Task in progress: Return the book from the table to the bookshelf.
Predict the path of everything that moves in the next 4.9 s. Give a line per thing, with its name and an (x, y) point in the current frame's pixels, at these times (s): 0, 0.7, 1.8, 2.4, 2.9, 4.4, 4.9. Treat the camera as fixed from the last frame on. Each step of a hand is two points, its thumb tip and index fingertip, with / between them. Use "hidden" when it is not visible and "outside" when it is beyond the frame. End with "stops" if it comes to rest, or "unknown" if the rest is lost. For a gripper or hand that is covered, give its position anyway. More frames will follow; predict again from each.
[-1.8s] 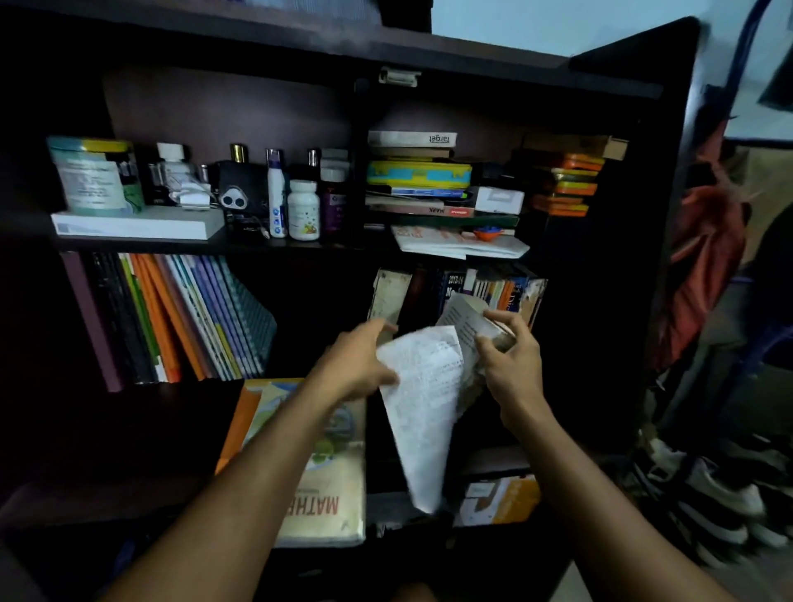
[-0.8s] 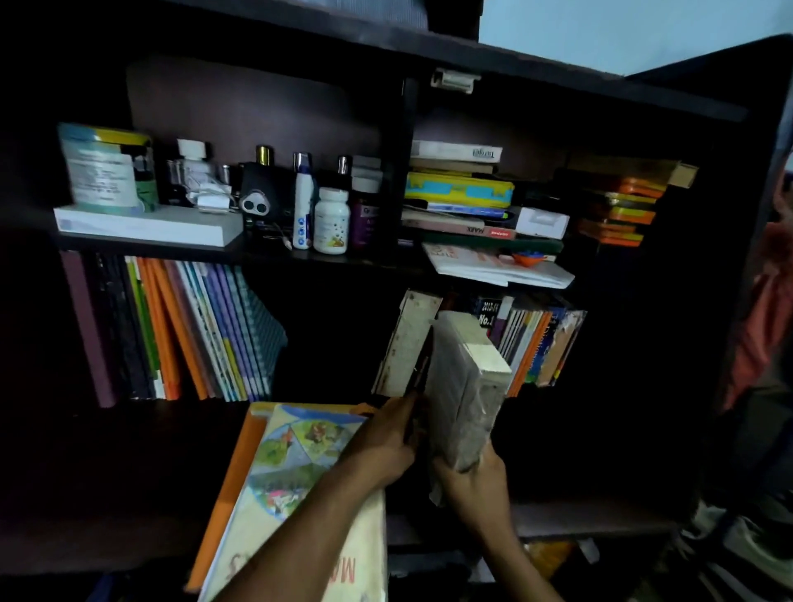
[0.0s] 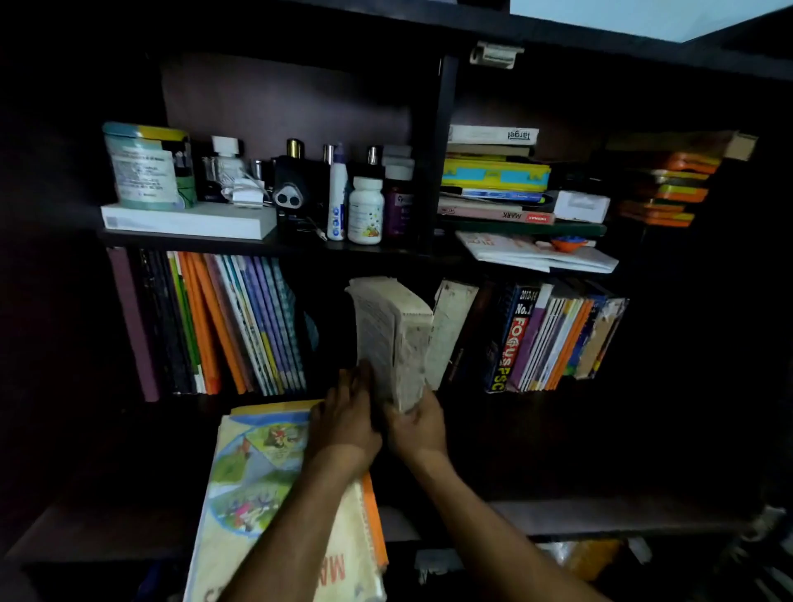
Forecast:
thick worn grey book: (394, 344) (398, 330) (422, 331) stops
yellow mathematics textbook: (285, 509) (287, 505) (292, 507) (300, 494) (278, 492) (400, 326) (404, 327)
orange covered book: (373, 515) (365, 514) (379, 531) (379, 531) (379, 531) (379, 531) (333, 517)
left hand: (376, 416)/(360, 356) (383, 421)/(385, 371) (355, 405)/(368, 396) (272, 492)/(239, 497) (252, 464)/(263, 444) (407, 351)/(394, 314) (299, 460)/(244, 426)
right hand: (383, 403)/(389, 376) (383, 378)/(409, 383) (369, 403)/(362, 398) (348, 413)/(347, 400) (341, 444)/(318, 423) (339, 422)/(351, 404) (340, 420)/(344, 395)

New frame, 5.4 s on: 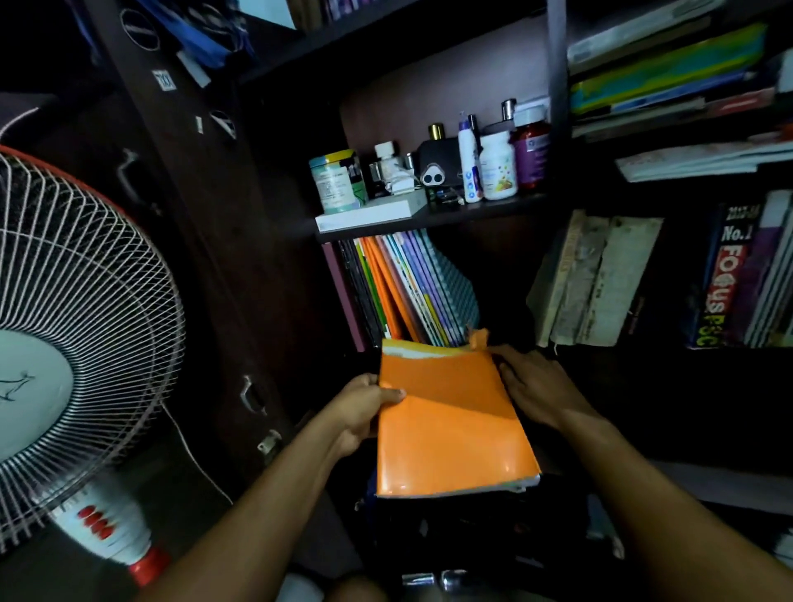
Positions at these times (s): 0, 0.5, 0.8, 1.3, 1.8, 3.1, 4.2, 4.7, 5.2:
orange covered book: (449, 420) (340, 329) (321, 326) (325, 320) (358, 311) (377, 279) (377, 277) (384, 291) (384, 291)
black dictionary with yellow flower: hidden (476, 422) (476, 422) (476, 422) (476, 422) (476, 422) (476, 422) (484, 410) (647, 451)
left hand: (407, 394)/(395, 385) (355, 364)/(349, 372) (340, 361)/(335, 367) (344, 362)/(334, 359) (384, 365)/(380, 372) (398, 310)/(388, 292) (413, 305)/(371, 280) (450, 373)/(441, 368) (624, 418)/(602, 373)
right hand: (502, 363)/(489, 348) (491, 378)/(482, 364) (488, 376)/(482, 368) (404, 310)/(394, 297) (394, 338)/(394, 312) (435, 305)/(455, 290) (415, 340)/(460, 291) (469, 350)/(466, 313) (717, 511)/(672, 426)

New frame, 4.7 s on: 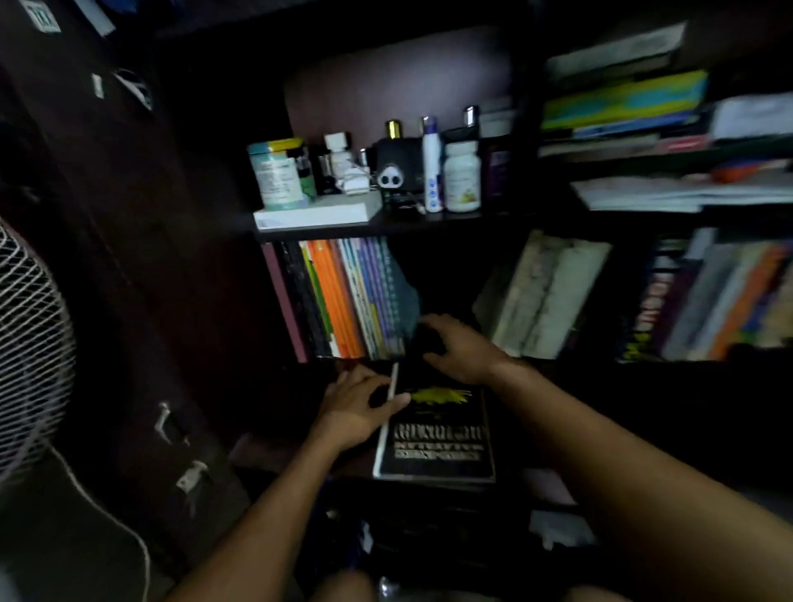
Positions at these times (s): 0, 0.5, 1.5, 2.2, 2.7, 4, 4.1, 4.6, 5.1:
thick worn grey book: (533, 295) (533, 295) (533, 295) (533, 295) (533, 295) (533, 295) (533, 295) (488, 275) (517, 273)
yellow mathematics textbook: (513, 292) (513, 292) (513, 292) (513, 292) (513, 292) (513, 292) (513, 292) (472, 270) (503, 269)
black dictionary with yellow flower: (436, 425) (591, 464) (607, 373) outside (592, 377) (614, 340) (610, 341) (595, 303) (583, 281)
loose white page with portraits: hidden hidden (604, 374) (635, 441) hidden hidden hidden hidden hidden
thick worn cream book: (566, 299) (566, 299) (566, 299) (566, 299) (566, 299) (566, 299) (566, 299) (515, 276) (547, 278)
left hand: (407, 393)/(392, 382) (571, 433)/(550, 389) (562, 366)/(553, 344) (587, 408)/(585, 378) (558, 366)/(559, 354) (581, 321)/(524, 261) (565, 324)/(522, 264) (534, 316)/(493, 259) (555, 316)/(511, 261)
right hand: (425, 365)/(420, 325) (653, 522)/(614, 442) (663, 355)/(644, 379) outside (673, 354)/(664, 354) (620, 367)/(634, 344) (616, 369)/(630, 346) (601, 324)/(623, 305) (555, 318)/(574, 291)

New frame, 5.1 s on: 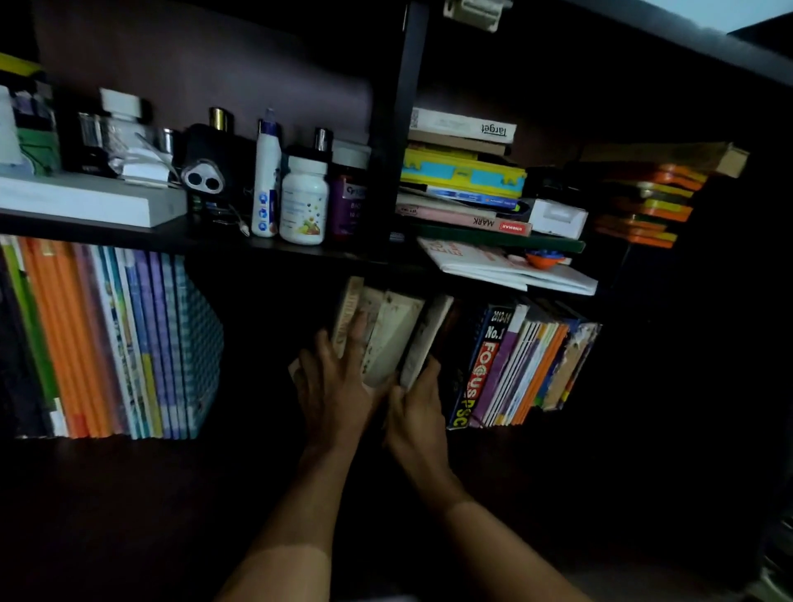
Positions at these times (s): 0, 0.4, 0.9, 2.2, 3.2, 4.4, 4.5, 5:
thick worn grey book: (361, 329) (354, 328) (362, 329) hidden hidden (364, 354) stops
yellow mathematics textbook: (346, 323) (334, 322) (342, 321) hidden hidden (335, 357) stops
white book with portrait photos: hidden hidden hidden hidden hidden (401, 531) (397, 531) (518, 452)
thick worn cream book: (390, 338) (385, 335) (390, 337) hidden hidden (396, 356) stops
left hand: (395, 380)/(355, 313) (390, 374)/(344, 313) (394, 377)/(348, 314) outside unknown
right hand: (396, 383)/(416, 354) (393, 370)/(416, 345) (394, 378)/(402, 396) unknown

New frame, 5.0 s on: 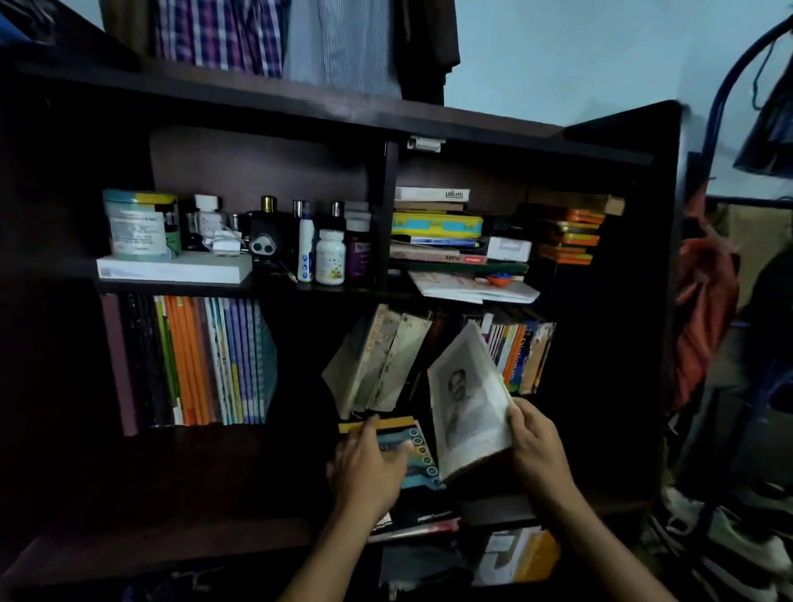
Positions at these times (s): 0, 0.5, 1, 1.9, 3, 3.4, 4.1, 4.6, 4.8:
thick worn grey book: (375, 360) (375, 360) (357, 332) (350, 331) (356, 330) (347, 328) (351, 328) (359, 329) (362, 331)
yellow mathematics textbook: (354, 360) (354, 360) (341, 323) (335, 323) (343, 316) (333, 316) (337, 316) (346, 316) (350, 315)
white book with portrait photos: (470, 401) (501, 414) (438, 389) (414, 337) (407, 354) (407, 354) hidden hidden hidden
black book with coloured stripes: (403, 469) (403, 469) (403, 469) (403, 469) (391, 468) (428, 396) (409, 345) (404, 346) (404, 357)
white and red Akira booklet: (415, 530) (415, 530) (415, 530) (415, 530) (415, 530) (415, 530) (415, 530) (415, 530) (380, 499)
thick worn cream book: (399, 362) (399, 362) (381, 342) (377, 341) (381, 339) (371, 340) (376, 338) (382, 341) (384, 343)
left hand: (405, 437)/(373, 411) (443, 402)/(442, 369) (391, 370)/(368, 324) (378, 368)/(364, 319) (382, 368)/(371, 319) (371, 365)/(359, 318) (377, 364)/(364, 318) (384, 369)/(369, 320) (378, 374)/(370, 324)
right hand: (509, 405)/(492, 418) (482, 428)/(504, 423) (454, 461)/(455, 425) (383, 365)/(404, 374) (382, 450)/(394, 451) (441, 384)/(440, 376) (390, 367)/(409, 359) (385, 379)/(398, 387) (389, 433)/(418, 453)

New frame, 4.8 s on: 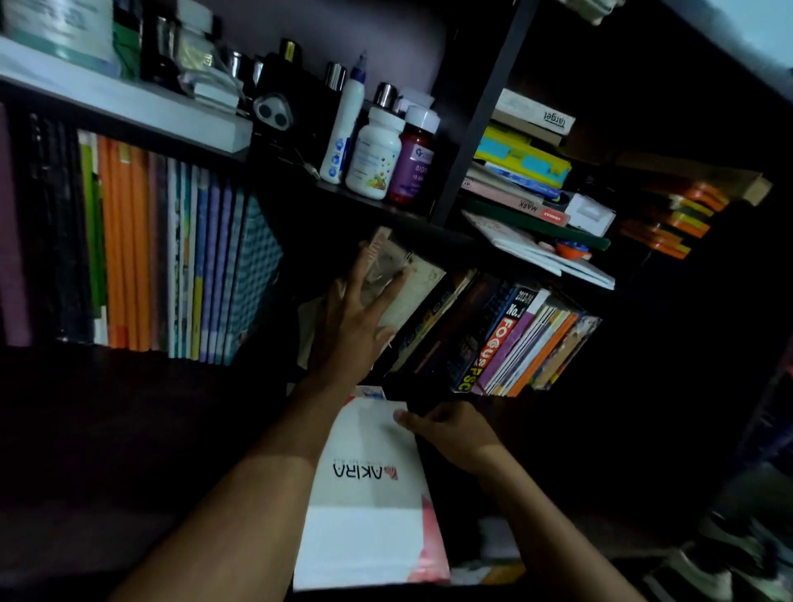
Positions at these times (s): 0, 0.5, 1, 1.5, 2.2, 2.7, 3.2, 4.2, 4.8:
thick worn grey book: (384, 273) (368, 305) (368, 305) (368, 305) (368, 305) (368, 305) (368, 305) (368, 305) (391, 282)
yellow mathematics textbook: (374, 248) (346, 299) (346, 299) (346, 299) (346, 299) (346, 299) (346, 299) (346, 299) (374, 265)
white and red Akira booklet: (369, 493) (365, 488) (422, 455) (472, 422) (456, 356) (430, 328) (429, 321) (471, 294) hidden
white school booklet with floral corners: (368, 393) (368, 393) (368, 393) (368, 393) (368, 393) (368, 393) (368, 393) (385, 376) (446, 359)
thick worn cream book: (411, 295) (399, 316) (399, 316) (399, 316) (399, 316) (399, 316) (399, 316) (399, 316) (416, 297)
left hand: (391, 333)/(401, 267) (345, 433)/(319, 395) (388, 462)/(355, 399) (346, 421)/(355, 402) (359, 437)/(356, 408) (359, 436)/(355, 407) (363, 430)/(331, 374) (307, 374)/(319, 360) (382, 343)/(401, 302)
right hand: (395, 411)/(427, 443) (382, 446)/(410, 444) (464, 416)/(476, 411) (489, 414)/(511, 398) (470, 343)/(498, 323) (408, 340)/(443, 323) (392, 366)/(413, 387) (370, 429)/(368, 410) (428, 403)/(445, 371)

